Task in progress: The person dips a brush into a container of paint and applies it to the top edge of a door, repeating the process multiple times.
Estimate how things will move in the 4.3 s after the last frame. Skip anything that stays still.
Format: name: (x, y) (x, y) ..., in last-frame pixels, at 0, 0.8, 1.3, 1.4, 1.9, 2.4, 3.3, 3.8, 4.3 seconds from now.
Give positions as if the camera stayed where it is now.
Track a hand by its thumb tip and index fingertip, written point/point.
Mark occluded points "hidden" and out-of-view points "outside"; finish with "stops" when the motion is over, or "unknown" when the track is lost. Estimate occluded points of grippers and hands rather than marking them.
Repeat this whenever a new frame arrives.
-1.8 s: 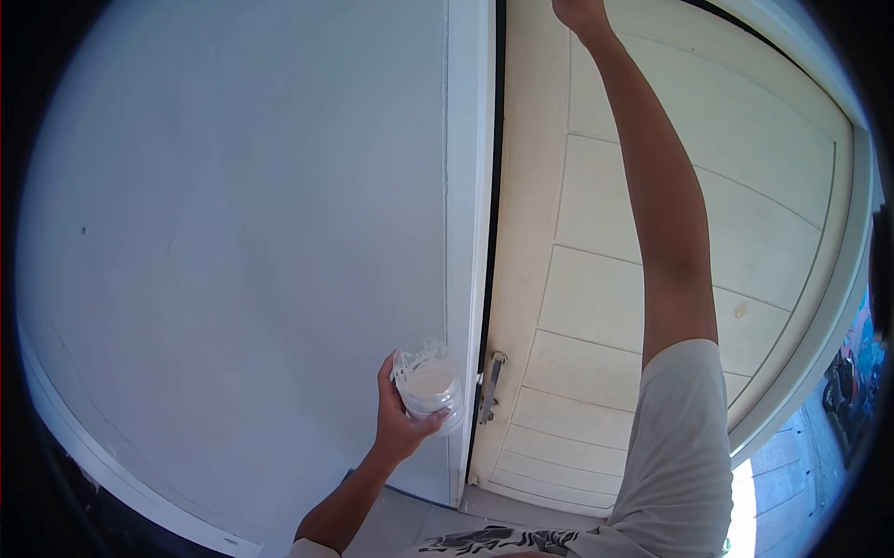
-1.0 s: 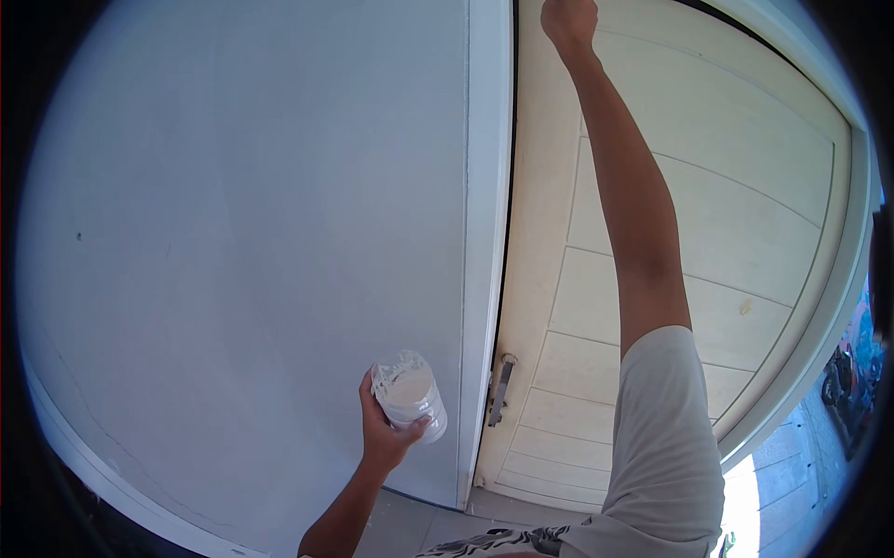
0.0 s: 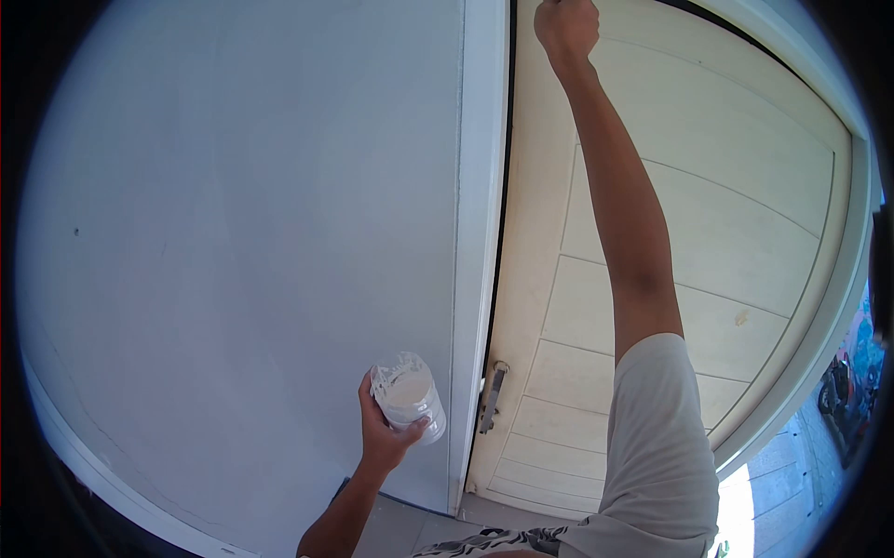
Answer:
clear plastic container of white paint: (408, 399) (417, 402) (419, 405) (417, 404) (430, 404) (452, 406) (590, 420) (644, 416) (656, 421)
left hand: (425, 420)/(377, 370) (432, 425)/(388, 369) (432, 427)/(391, 369) (431, 426)/(390, 370) (441, 429)/(403, 370) (464, 430)/(424, 371) (601, 450)/(562, 379) (652, 445)/(620, 380) (664, 449)/(630, 385)
right hand: outside outside outside outside outside (786, 55)/(793, 63) unknown

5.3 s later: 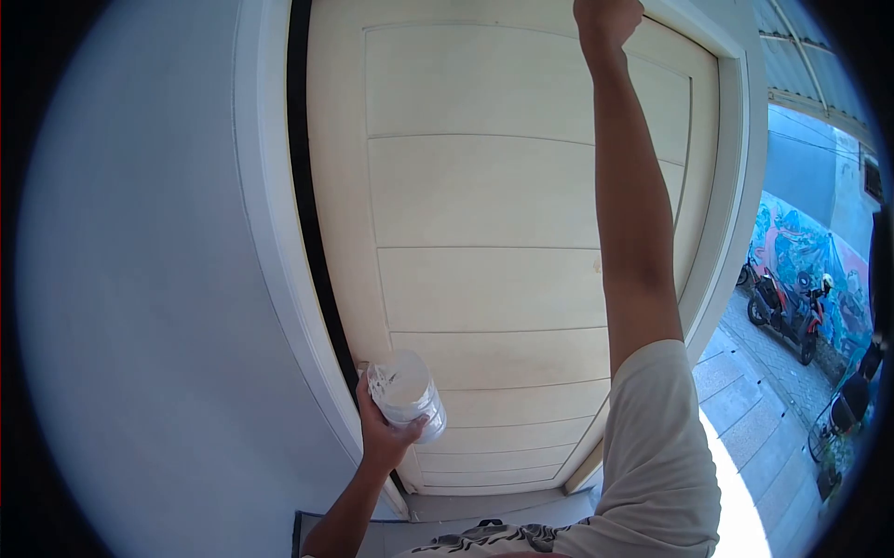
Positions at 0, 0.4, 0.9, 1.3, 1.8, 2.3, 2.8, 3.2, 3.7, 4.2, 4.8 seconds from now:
clear plastic container of white paint: (407, 396) (339, 397) (303, 419) (290, 422) (288, 434) (286, 443) (291, 452) (288, 451) (310, 448) (407, 441) (622, 415)
paintbrush with blue-tipped wooden handle: hidden hidden hidden outside (522, 56) (305, 216) (213, 394) (266, 449) (279, 422) (416, 439) (678, 410)
left hand: (426, 419)/(375, 366) (353, 422)/(311, 369) (315, 448)/(268, 385) (306, 455)/(256, 384) (309, 477)/(261, 393) (307, 492)/(248, 388) (315, 496)/(246, 390) (321, 500)/(251, 395) (330, 494)/(269, 396) (424, 488)/(373, 386) (624, 458)/(594, 370)
right hand: outside outside outside outside (576, 60)/(572, 69) (383, 155)/(367, 177) (219, 362)/(232, 352) (275, 452)/(276, 431) (286, 441)/(291, 420) (425, 455)/(432, 428) (705, 415)/(700, 403)

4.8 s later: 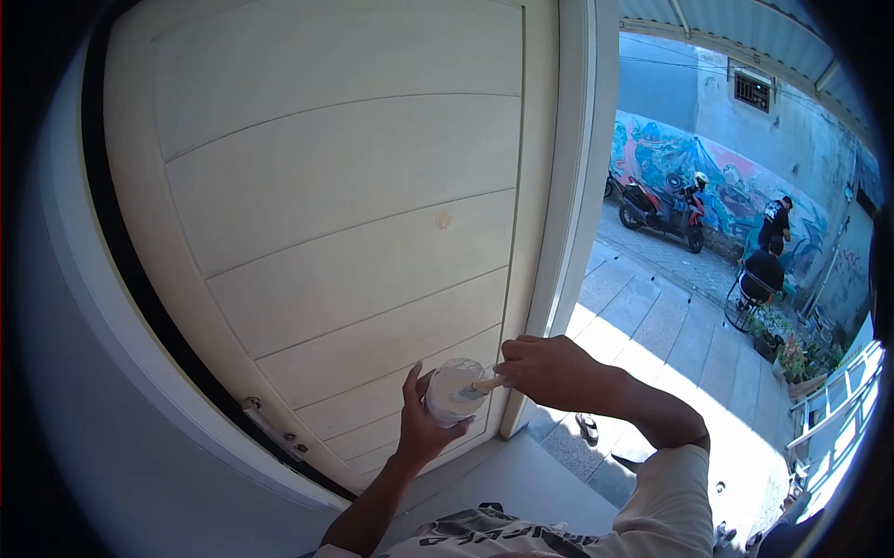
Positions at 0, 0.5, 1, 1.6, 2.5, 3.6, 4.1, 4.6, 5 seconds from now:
clear plastic container of white paint: (455, 391) (482, 341) (457, 304) (417, 301) (412, 295) (407, 296) (403, 301) stops
paintbrush with blue-tipped wooden handle: (486, 385) (529, 304) (528, 191) (560, 3) hidden outside outside outside outside
left hand: (473, 420)/(420, 365) (499, 368)/(451, 317) (470, 329)/(429, 280) (433, 325)/(390, 280) (428, 317)/(383, 276) (425, 318)/(379, 278) (421, 321)/(374, 282) stops
right hand: (511, 383)/(505, 375) (556, 305)/(551, 308) (544, 206)/(532, 204) (553, 10)/(552, 7) outside (557, 8)/(560, 1) outside outside outside

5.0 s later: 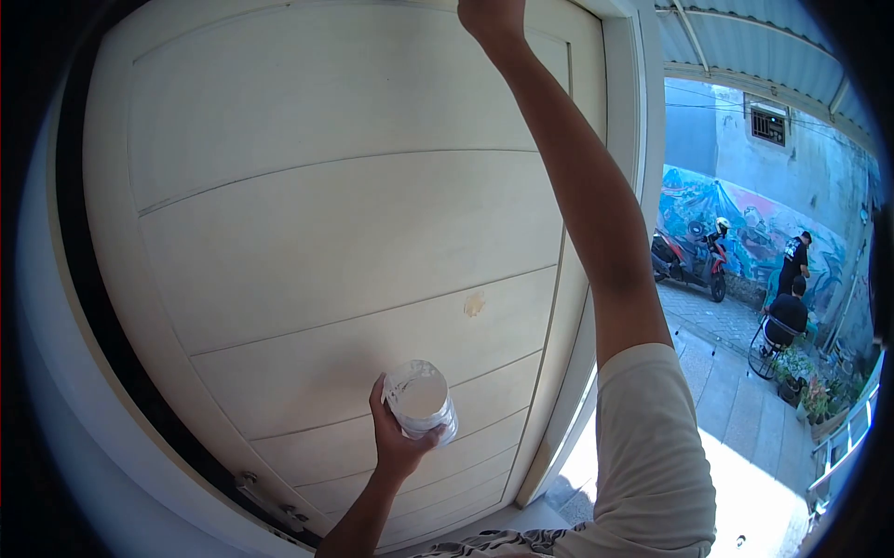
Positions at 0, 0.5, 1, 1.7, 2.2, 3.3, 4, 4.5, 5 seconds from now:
clear plastic container of white paint: (420, 402) (410, 409) (408, 411) (421, 413) (446, 420) (654, 516) (688, 543) (688, 540) (676, 529)
paintbrush with blue-tipped wooden handle: (588, 24) (584, 22) (580, 20) (567, 19) hidden (745, 479) (738, 540) (712, 537) (720, 524)
left hand: (443, 428)/(383, 376) (436, 435)/(374, 383) (432, 437)/(371, 384) (445, 440)/(386, 383) (465, 450)/(413, 391) (648, 547)/(645, 486) outside/(690, 521) outside/(692, 520) (669, 552)/(673, 510)
right hand: outside outside (567, 27)/(575, 25) (564, 24)/(568, 18) (469, 9)/(460, 2) (752, 497)/(755, 486) (745, 541)/(755, 527) (710, 543)/(717, 534) (734, 520)/(738, 512)

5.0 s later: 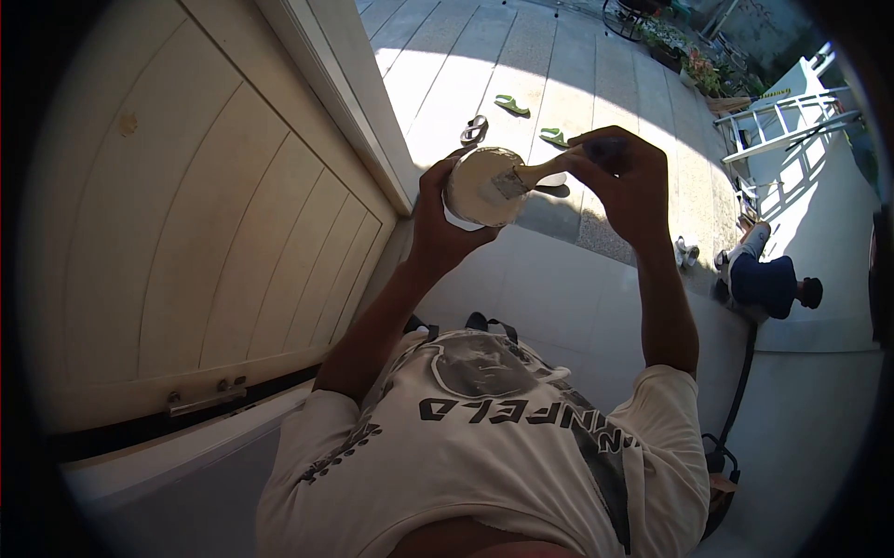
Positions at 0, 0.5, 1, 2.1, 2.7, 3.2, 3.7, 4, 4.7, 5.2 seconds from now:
clear plastic container of white paint: (485, 187) (448, 179) (363, 175) (224, 186) (213, 166) (189, 160) (189, 162) stops
paintbrush with blue-tipped wooden handle: (541, 170) (502, 182) (378, 168) (226, 167) (227, 129) (154, 3) hidden hidden hidden hidden
left hand: (499, 223)/(455, 161) (467, 211)/(415, 156) (392, 200)/(335, 156) (247, 203)/(205, 181) (229, 177)/(201, 157) (204, 169)/(180, 152) (204, 168)/(175, 161) unknown
right hand: (563, 161)/(570, 148) (529, 183)/(535, 166) (408, 175)/(399, 161) (241, 168)/(241, 155) (239, 126)/(240, 131) outside/(168, 3) unknown

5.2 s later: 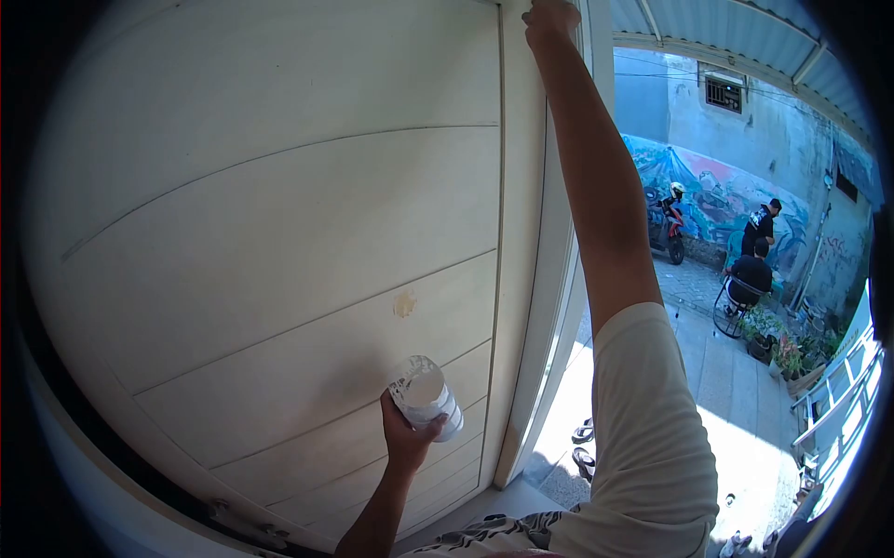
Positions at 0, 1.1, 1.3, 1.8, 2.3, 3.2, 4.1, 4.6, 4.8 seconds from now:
paintbrush with blue-tipped wooden handle: hidden (572, 7) (522, 0) (568, 9) hidden hidden (527, 3) (532, 9) (534, 11)
right hand: (549, 20)/(546, 15) (562, 7)/(563, 0) outside (554, 17)/(561, 10) outside outside outside (553, 5)/outside (542, 4)/outside

